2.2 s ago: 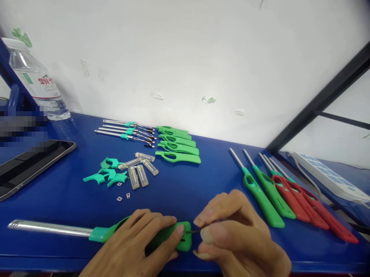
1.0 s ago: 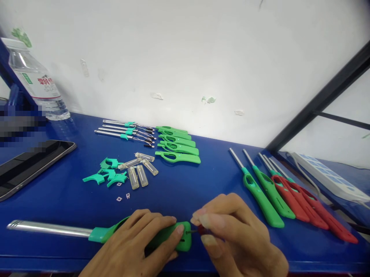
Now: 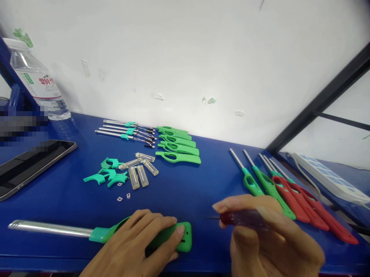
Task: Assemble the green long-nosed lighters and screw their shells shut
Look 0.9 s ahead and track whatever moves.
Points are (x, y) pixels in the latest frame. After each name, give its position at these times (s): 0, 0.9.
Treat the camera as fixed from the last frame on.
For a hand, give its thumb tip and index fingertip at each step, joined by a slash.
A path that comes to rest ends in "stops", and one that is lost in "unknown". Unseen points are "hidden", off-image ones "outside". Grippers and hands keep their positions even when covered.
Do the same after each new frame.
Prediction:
screwdriver with red and purple handle: (198, 206) (195, 188)
left hand: (158, 237)/(184, 233) (169, 245)/(182, 233)

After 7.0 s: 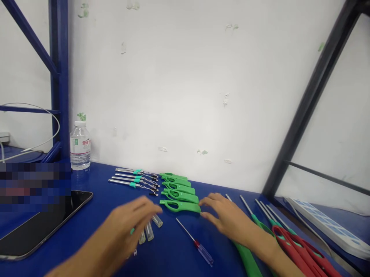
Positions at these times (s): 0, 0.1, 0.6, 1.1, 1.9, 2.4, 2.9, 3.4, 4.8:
green lighter shell cover half: (182, 205) (182, 205) (181, 206) (181, 213) (182, 214) (184, 216) (183, 213) (181, 201) (179, 199)
green lighter shell base half: hidden hidden hidden hidden hidden hidden (180, 218) (179, 207) (178, 205)
right hand: (203, 213)/(200, 209) (191, 216)/(190, 207) (189, 216)/(188, 205) (189, 221)/(189, 210) (190, 222)/(189, 208) (189, 222)/(189, 209) (189, 221)/(188, 210) (190, 219)/(188, 207) (188, 217)/(187, 205)

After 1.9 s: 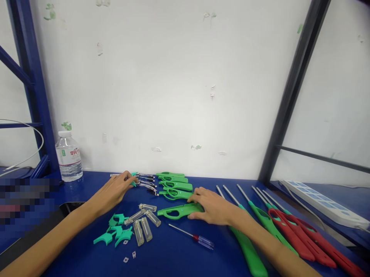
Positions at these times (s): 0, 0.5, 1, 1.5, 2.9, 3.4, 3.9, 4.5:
green lighter shell cover half: (181, 210) (183, 212) (181, 210) (179, 198) (177, 197) (176, 198) stops
green lighter shell base half: hidden hidden (179, 214) (178, 204) (176, 202) (175, 203) stops

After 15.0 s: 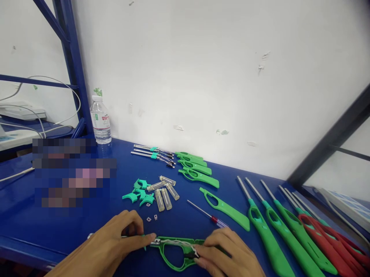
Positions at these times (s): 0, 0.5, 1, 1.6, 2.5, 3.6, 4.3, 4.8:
green lighter shell base half: hidden hidden (188, 251) (191, 253) (193, 252) (194, 251) (195, 251) (197, 249)
metal nozzle with teal collar and wires: hidden (140, 240) (140, 240) (136, 240) (138, 236) (142, 234) (144, 232) (146, 229)
teal plastic trigger: (147, 199) (146, 198) (147, 201) (177, 256) (182, 257) (185, 257) (186, 255) (186, 254)

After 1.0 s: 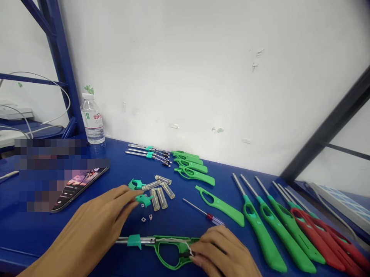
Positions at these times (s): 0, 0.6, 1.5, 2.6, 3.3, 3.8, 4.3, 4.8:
green lighter shell base half: (184, 250) (186, 252) (189, 250) (189, 249) (191, 249) (192, 248) stops
metal nozzle with teal collar and wires: (134, 241) (131, 241) (133, 237) (136, 234) (139, 233) (140, 230) stops
teal plastic trigger: (143, 201) (174, 254) (179, 254) (182, 255) (183, 253) stops
left hand: (140, 196)/(145, 196) (167, 242)/(172, 241) (159, 240)/(173, 246) (160, 240)/(174, 248) (157, 239)/(178, 239) (157, 232)/(179, 236) (151, 233)/(177, 238) (177, 246)/(182, 241)
right hand: (194, 252)/(188, 250) (195, 253)/(190, 251) (193, 258)/(193, 255) (194, 256)/(193, 254) (194, 258)/(194, 257) (195, 253)/(193, 255) stops

